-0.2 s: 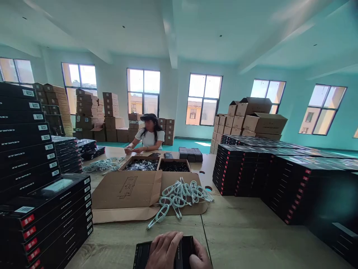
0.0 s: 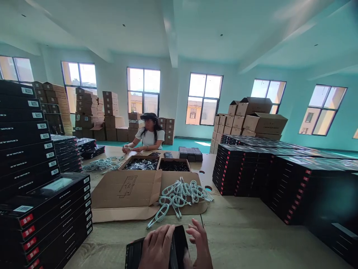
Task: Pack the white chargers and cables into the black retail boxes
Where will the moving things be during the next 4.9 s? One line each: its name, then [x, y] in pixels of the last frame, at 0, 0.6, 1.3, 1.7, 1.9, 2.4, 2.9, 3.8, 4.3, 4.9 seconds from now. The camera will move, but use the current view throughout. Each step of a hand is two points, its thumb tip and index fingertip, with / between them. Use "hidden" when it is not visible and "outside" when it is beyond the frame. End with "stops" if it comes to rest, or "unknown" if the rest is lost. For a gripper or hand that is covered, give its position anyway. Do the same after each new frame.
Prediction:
black retail box: [157, 253] [141, 255] [120, 248] stops
clear tray with white charger: hidden [171, 243] [183, 257] [185, 261] [185, 261] [185, 261] [185, 261] [185, 261] [185, 261] hidden
coiled white cable: [159, 215] [159, 215] [159, 215] [158, 216] [166, 202] [165, 237] [170, 243] [170, 248] [166, 244] [163, 241]
left hand: [167, 251]/[176, 228] [157, 257]/[163, 225] outside/[177, 260] unknown
right hand: [182, 251]/[180, 236] [179, 243]/[182, 238] [185, 227]/[185, 231] [168, 214]/[164, 215] [169, 211]/[168, 216] [175, 229]/[173, 239] [177, 245]/[180, 251] [185, 213]/[183, 220] [181, 225]/[173, 220] [168, 235]/[164, 240]

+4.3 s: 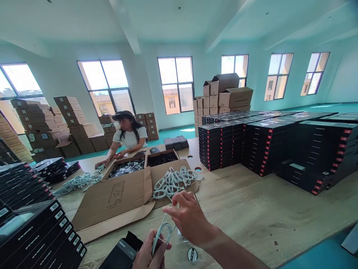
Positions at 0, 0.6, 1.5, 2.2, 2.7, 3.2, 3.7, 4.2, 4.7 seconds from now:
clear tray with white charger: [186, 245] hidden hidden [185, 228] [169, 223] [166, 225] [166, 228] [163, 229] [163, 232]
coiled white cable: [162, 237] [159, 235] [172, 240] [198, 225] [179, 227] [175, 232] [176, 235] [171, 240] [171, 245]
right hand: [174, 214]/[165, 212] [163, 228]/[160, 233] [166, 214]/[161, 217] [193, 202]/[191, 202] [181, 203]/[175, 203] [181, 229]/[173, 209] [175, 229]/[172, 213] [175, 234]/[168, 231] [175, 220]/[178, 224]

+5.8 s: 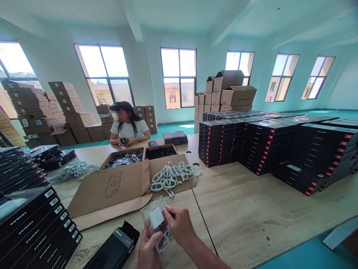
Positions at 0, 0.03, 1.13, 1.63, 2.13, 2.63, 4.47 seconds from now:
black retail box: [114, 249] [114, 249] [114, 249] [114, 249] [114, 249] [114, 249] [132, 242]
clear tray with white charger: [158, 224] [158, 224] [151, 226] [153, 225] [155, 226] [154, 225] [162, 199]
coiled white cable: [164, 239] [165, 239] [159, 243] [161, 240] [163, 242] [161, 240] [150, 208]
right hand: [164, 210]/[160, 209] [164, 210]/[160, 211] [165, 239]/[154, 212] [169, 226]/[156, 211] [169, 223]/[158, 212] [165, 219]/[159, 207] [177, 197]/[180, 185]

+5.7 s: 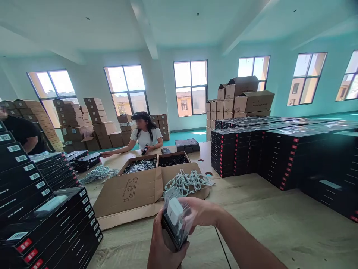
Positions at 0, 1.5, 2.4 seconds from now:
black retail box: [175, 232] [169, 241] [169, 241]
clear tray with white charger: [177, 213] [167, 238] [168, 243]
left hand: [180, 239]/[163, 209] [161, 234]/[154, 220] [157, 232]/[161, 229]
right hand: [181, 229]/[172, 218] [178, 226]/[175, 211] [171, 230]/[169, 228]

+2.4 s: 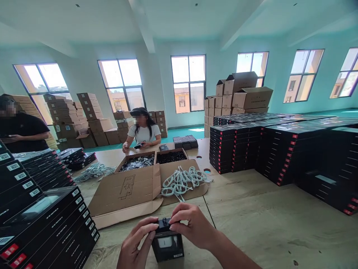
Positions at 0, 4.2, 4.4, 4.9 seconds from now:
black retail box: [167, 241] [48, 196] stops
black retail box: [330, 182] [165, 238] [167, 229] [162, 242]
right hand: [169, 229]/[167, 227] [177, 261]/[172, 231] [170, 259]/[170, 229] [182, 249]/[171, 228]

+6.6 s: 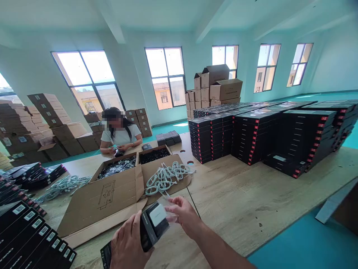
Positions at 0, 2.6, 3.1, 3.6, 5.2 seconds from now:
black retail box: [131, 241] hidden hidden [116, 246] [116, 246]
clear tray with white charger: [159, 217] hidden hidden [172, 231] [172, 231]
coiled white cable: hidden hidden [159, 211] [155, 222] [158, 224]

